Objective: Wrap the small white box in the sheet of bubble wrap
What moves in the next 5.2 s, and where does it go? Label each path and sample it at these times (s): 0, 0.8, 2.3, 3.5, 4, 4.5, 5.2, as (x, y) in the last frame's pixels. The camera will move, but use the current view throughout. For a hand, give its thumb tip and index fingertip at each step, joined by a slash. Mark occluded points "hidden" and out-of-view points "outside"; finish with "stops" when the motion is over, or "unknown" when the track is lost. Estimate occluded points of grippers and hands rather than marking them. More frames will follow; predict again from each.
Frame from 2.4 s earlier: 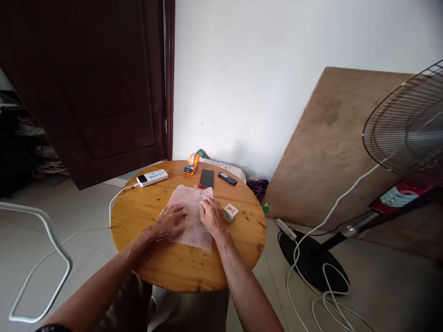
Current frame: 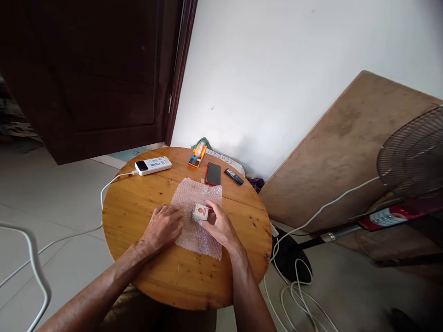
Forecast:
sheet of bubble wrap: (196, 218) (195, 209) (199, 203) (198, 205) (198, 204) (197, 203) (194, 200)
left hand: (179, 222)/(183, 220) (191, 241)/(190, 222) (191, 206)/(191, 209) (193, 209)/(191, 210) (193, 209)/(193, 209) (194, 208)/(193, 207) (190, 208)/(191, 204)
right hand: (203, 222)/(204, 201) (205, 245)/(202, 218) (213, 212)/(217, 220) (208, 210)/(211, 217) (208, 210)/(206, 211) (202, 211)/(199, 211) (200, 215)/(194, 213)

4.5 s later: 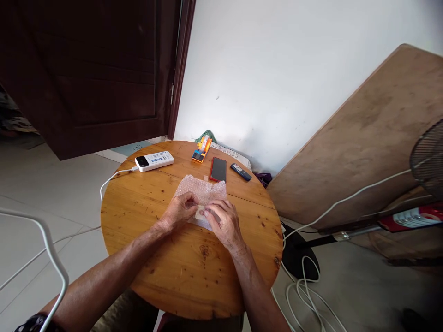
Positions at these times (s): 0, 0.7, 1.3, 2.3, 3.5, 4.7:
sheet of bubble wrap: (201, 201) (198, 198) (195, 200) (209, 199) (211, 203) (211, 203)
left hand: (197, 207)/(197, 206) (194, 206)/(194, 203) (176, 205)/(173, 202) (199, 209)/(195, 209) (201, 214)/(206, 213) (201, 219)/(210, 215)
right hand: (206, 210)/(203, 210) (204, 215)/(197, 212) (198, 217)/(193, 208) (200, 216)/(195, 210) (216, 210)/(215, 209) (217, 215)/(223, 203)

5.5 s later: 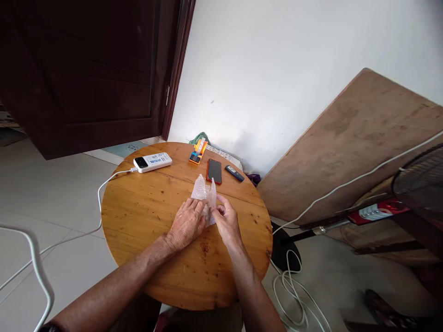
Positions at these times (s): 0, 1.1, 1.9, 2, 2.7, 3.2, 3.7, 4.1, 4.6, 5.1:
right hand: (211, 207)/(213, 195) (207, 218)/(203, 197) (210, 196)/(205, 198) (215, 194)/(208, 195) (212, 189)/(210, 182) (210, 188)/(210, 188) (209, 191)/(208, 193) (205, 192)/(207, 193) (208, 189)/(207, 187) (207, 190)/(206, 187)

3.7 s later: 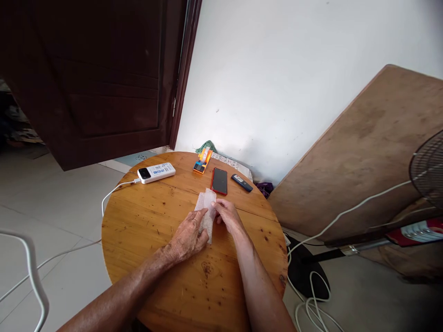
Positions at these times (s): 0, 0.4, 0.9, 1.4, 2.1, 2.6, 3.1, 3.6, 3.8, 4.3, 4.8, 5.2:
sheet of bubble wrap: (207, 210) (208, 209) (209, 208) (208, 206) (208, 213) (205, 228) (203, 233) (203, 234) (203, 233) (202, 234) (203, 228) (204, 221)
left hand: (203, 231)/(209, 209) (202, 234)/(213, 216) (202, 232)/(213, 221) (201, 229)/(211, 219) (201, 227)/(203, 217) (204, 231)/(205, 215) (199, 230)/(199, 228) (200, 232)/(203, 217) (203, 232)/(202, 222) (201, 233)/(201, 223) (202, 230)/(201, 223) (200, 227)/(200, 211)
right hand: (212, 203)/(211, 205) (208, 204)/(210, 205) (210, 201)/(210, 199) (208, 203)/(208, 199) (208, 212)/(206, 205) (206, 230)/(203, 228) (207, 237)/(201, 232) (208, 239)/(200, 232) (209, 240)/(201, 232) (206, 246)/(199, 230) (206, 235)/(199, 223) (202, 221)/(202, 215)

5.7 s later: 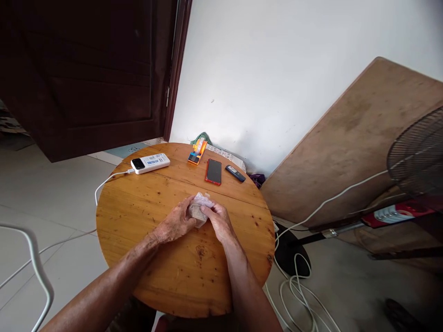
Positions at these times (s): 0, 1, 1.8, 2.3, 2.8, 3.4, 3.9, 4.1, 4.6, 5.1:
sheet of bubble wrap: (200, 209) (199, 217) (198, 219) stops
left hand: (197, 221)/(198, 197) (198, 217)/(198, 209) (198, 223)/(201, 214) (198, 222)/(199, 216) stops
right hand: (200, 207)/(199, 203) (198, 210)/(194, 205) (203, 207)/(200, 210) (204, 209)/(200, 212) stops

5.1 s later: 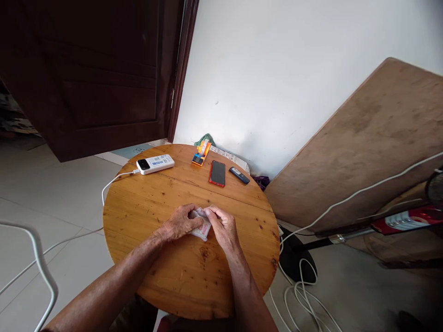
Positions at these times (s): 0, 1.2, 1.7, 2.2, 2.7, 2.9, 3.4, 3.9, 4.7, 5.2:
right hand: (207, 209)/(202, 215) (207, 212)/(201, 213) (208, 213)/(202, 216) (207, 214)/(203, 220) (206, 216)/(202, 221) (207, 217)/(203, 221) (207, 207)/(202, 207) (204, 208)/(200, 211) (213, 217)/(209, 210) (209, 210)/(205, 214)

